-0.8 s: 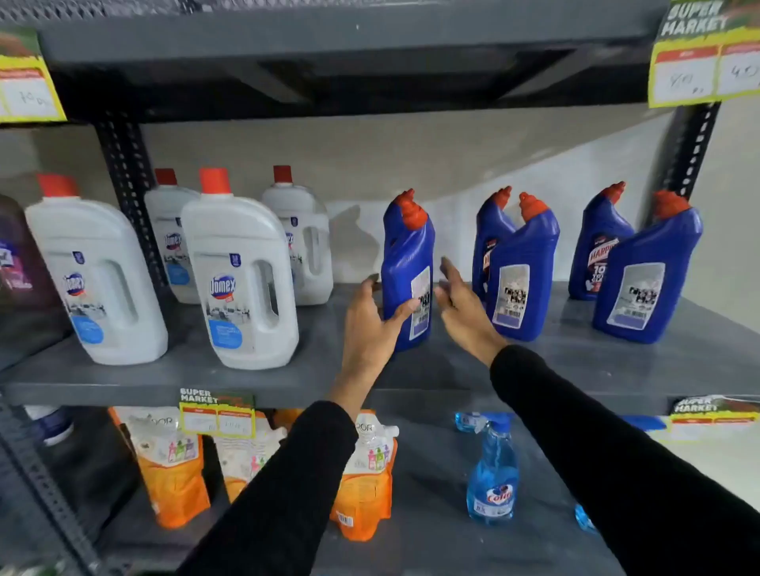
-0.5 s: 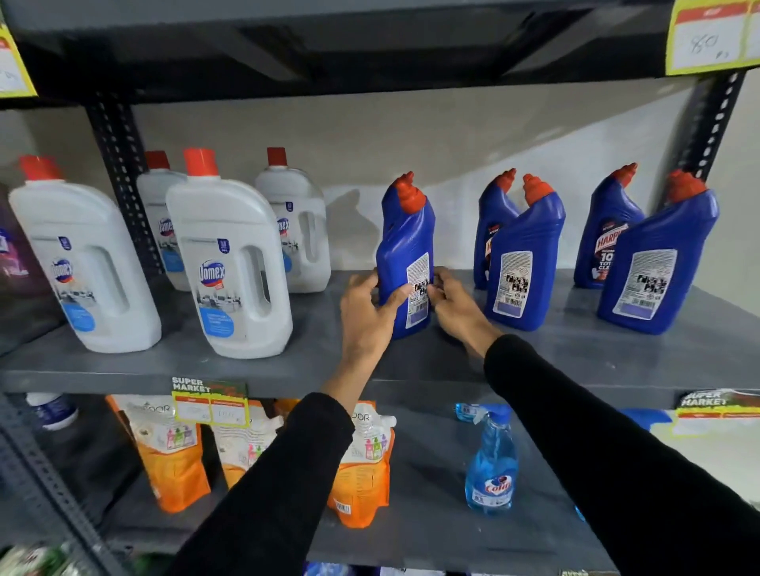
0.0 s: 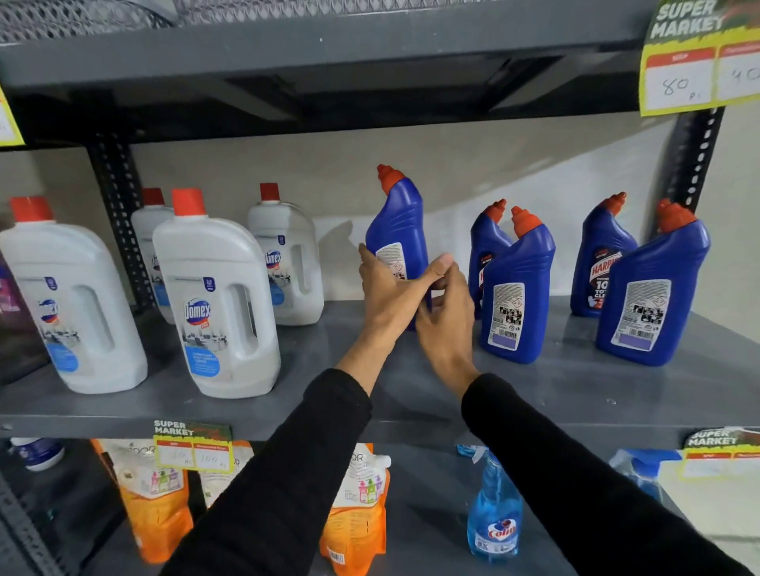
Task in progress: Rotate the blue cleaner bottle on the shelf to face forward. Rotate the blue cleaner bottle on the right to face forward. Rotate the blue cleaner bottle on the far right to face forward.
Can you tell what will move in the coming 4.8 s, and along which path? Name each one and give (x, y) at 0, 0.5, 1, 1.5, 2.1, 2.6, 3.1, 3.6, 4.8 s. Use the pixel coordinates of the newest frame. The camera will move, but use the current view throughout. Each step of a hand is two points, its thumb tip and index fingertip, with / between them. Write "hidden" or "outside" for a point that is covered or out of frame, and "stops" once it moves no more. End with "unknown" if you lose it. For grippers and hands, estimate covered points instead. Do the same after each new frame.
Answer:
blue Harpic cleaner bottle: (398, 246) (396, 278) (395, 292) stops
blue Harpic cleaner bottle: (518, 293) (518, 293) (518, 293) (518, 293) (514, 289) (512, 240) (508, 271) (508, 287) (510, 290)
blue Harpic cleaner bottle: (651, 292) (651, 292) (651, 292) (651, 292) (651, 292) (651, 292) (651, 292) (651, 292) (648, 229)
left hand: (448, 256)/(391, 242) (394, 261)/(379, 253) (370, 285)/(374, 271) (382, 305)/(359, 288) (492, 305)/(490, 295) (536, 253)/(523, 252) (495, 288)/(498, 271) (499, 303)/(483, 277) (700, 263)/(665, 254)
right hand: (417, 289)/(426, 275) (402, 309)/(417, 275) (408, 321)/(424, 288) (415, 321)/(427, 293) (523, 312)/(535, 292) (536, 289)/(524, 255) (516, 313)/(521, 290) (520, 332)/(531, 300) (681, 282)/(680, 251)

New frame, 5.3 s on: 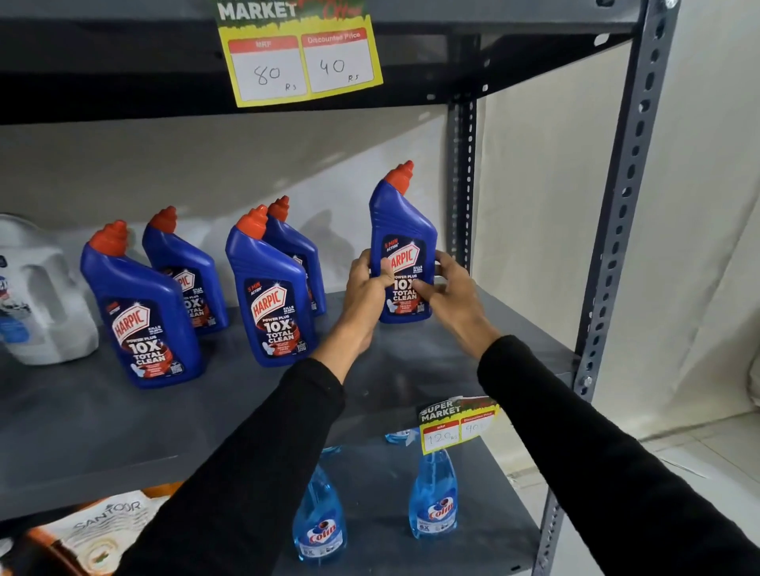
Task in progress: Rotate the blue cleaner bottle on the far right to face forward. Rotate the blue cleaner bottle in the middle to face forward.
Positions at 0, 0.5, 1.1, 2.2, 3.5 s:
blue Harpic cleaner bottle: (401, 251) (407, 271) (419, 280) (426, 289) (426, 289)
left hand: (391, 269)/(391, 256) (403, 293)/(393, 286) (414, 325)/(399, 309) (254, 329)/(255, 321) (121, 327)/(82, 318)
right hand: (413, 285)/(426, 257) (423, 306)/(426, 288) (437, 325)/(440, 305) (304, 339)/(306, 321) (199, 336)/(195, 283)

